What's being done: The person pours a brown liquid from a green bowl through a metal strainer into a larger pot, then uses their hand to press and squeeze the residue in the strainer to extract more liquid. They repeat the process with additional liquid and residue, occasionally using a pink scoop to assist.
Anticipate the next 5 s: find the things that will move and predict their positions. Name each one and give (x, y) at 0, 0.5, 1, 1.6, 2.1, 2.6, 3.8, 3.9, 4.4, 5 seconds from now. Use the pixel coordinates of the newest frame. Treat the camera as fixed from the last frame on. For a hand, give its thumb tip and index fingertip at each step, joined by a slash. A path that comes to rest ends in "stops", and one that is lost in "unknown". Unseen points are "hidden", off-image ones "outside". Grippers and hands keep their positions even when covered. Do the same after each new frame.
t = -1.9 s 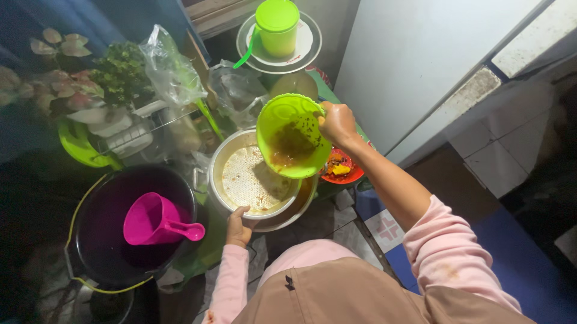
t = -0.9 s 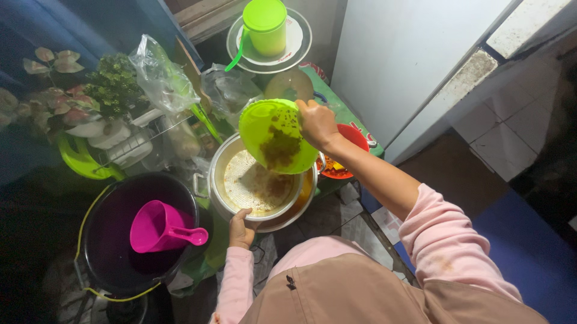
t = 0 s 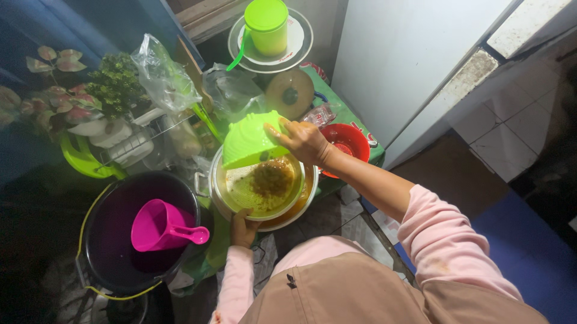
green plastic bowl: (255, 140) (256, 143) (257, 142) (291, 102) (317, 117) (320, 117) (328, 122) (331, 123) (332, 128) (331, 131)
round metal strainer: (260, 176) (260, 175) (260, 175) (259, 175) (255, 174) (253, 173) (247, 161) (247, 159) (245, 158) (242, 163)
left hand: (250, 210)/(251, 201) (251, 209)/(251, 200) (251, 209)/(252, 200) (251, 209)/(251, 202) (249, 208)/(250, 200) (248, 207)/(249, 199) (244, 196)/(243, 187) (243, 194)/(243, 185) (242, 195)/(242, 184) (247, 200)/(243, 189)
right hand: (284, 138)/(267, 124) (282, 139)/(265, 128) (283, 140)/(266, 128) (327, 102)/(328, 90) (347, 126)/(343, 116) (350, 128)/(346, 119) (359, 132)/(356, 125) (362, 132)/(358, 125) (364, 131)/(360, 129) (361, 129)/(356, 126)

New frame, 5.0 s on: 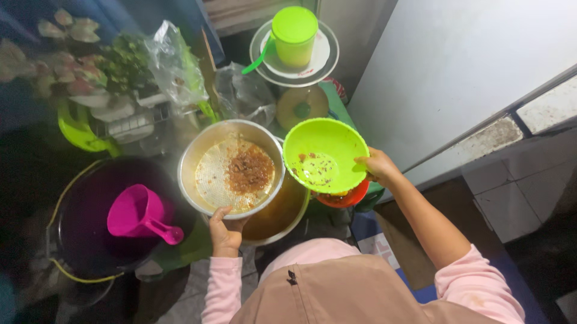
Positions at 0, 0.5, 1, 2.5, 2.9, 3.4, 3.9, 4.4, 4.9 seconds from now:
green plastic bowl: (325, 156) (329, 152) (332, 164) (322, 192) (322, 192) (322, 192) (322, 192) (322, 192) (331, 180)
round metal strainer: (232, 169) (233, 165) (236, 152) (251, 161) (251, 160) (252, 161) (250, 163) (249, 163) (248, 156)
brown pulp residue: (250, 170) (250, 170) (250, 170) (250, 170) (250, 170) (250, 170) (258, 161) (269, 160) (269, 160)
left hand: (228, 207)/(227, 194) (230, 205)/(228, 191) (234, 193)/(232, 180) (252, 198)/(253, 188) (253, 198)/(254, 190) (258, 201)/(257, 196) (256, 204)/(255, 200) (253, 204)/(250, 199) (249, 200)/(245, 192)
right hand: (357, 158)/(353, 154) (358, 155)/(354, 152) (362, 163)/(358, 160) (313, 197)/(304, 185) (305, 227)/(300, 220) (316, 208)/(311, 208) (275, 143)/(271, 144) (290, 133)/(285, 123) (350, 152)/(352, 146)

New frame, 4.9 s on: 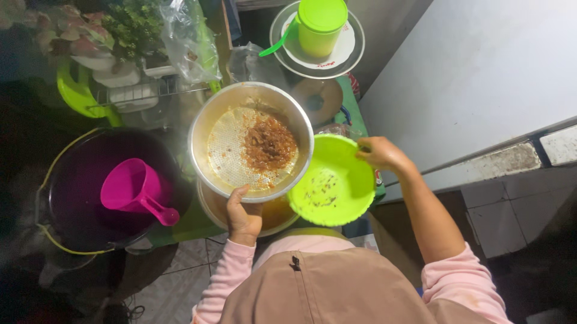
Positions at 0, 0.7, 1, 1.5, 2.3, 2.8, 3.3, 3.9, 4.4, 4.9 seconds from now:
green plastic bowl: (332, 180) (373, 173) (358, 175) (349, 175) stops
round metal strainer: (251, 142) (254, 149) (256, 151) (255, 154) (260, 160) (256, 161) (260, 164) stops
brown pulp residue: (269, 144) (269, 144) (269, 144) (269, 144) (268, 164) (258, 162) (260, 169) (268, 148) (266, 144) (262, 143)
left hand: (245, 188)/(242, 179) (246, 194)/(244, 184) (247, 195)/(245, 185) (245, 197)/(244, 189) (249, 200)/(250, 194) (246, 200)/(246, 194) (247, 199)/(249, 193) (244, 198)/(252, 193) (249, 198)/(242, 188) (247, 200)/(238, 185)
right hand: (356, 155)/(359, 149) (406, 171)/(408, 169) (389, 171)/(394, 167) (376, 174)/(381, 170) (288, 188)/(266, 141) (253, 160)/(252, 145) (245, 173)/(245, 163) (264, 155)/(258, 157) (264, 153)/(269, 150) (259, 150)/(263, 146)

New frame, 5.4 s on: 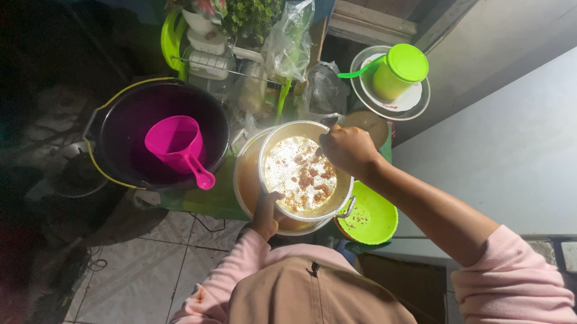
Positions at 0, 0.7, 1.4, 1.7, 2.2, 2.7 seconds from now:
round metal strainer: (306, 171) (305, 169) (303, 168) (300, 169) (293, 168) (290, 169)
brown pulp residue: (333, 147) (335, 147) (329, 161) (326, 165) (312, 171) (323, 172)
left hand: (280, 195)/(276, 180) (279, 194)/(279, 187) (275, 192)/(275, 188) (272, 190)/(273, 185) (265, 186)/(263, 183) (261, 184)/(261, 183)
right hand: (327, 147)/(331, 146) (325, 148)/(336, 149) (330, 162)/(332, 163) (321, 168)/(327, 167) (315, 170)/(318, 173) (324, 169)/(326, 161)

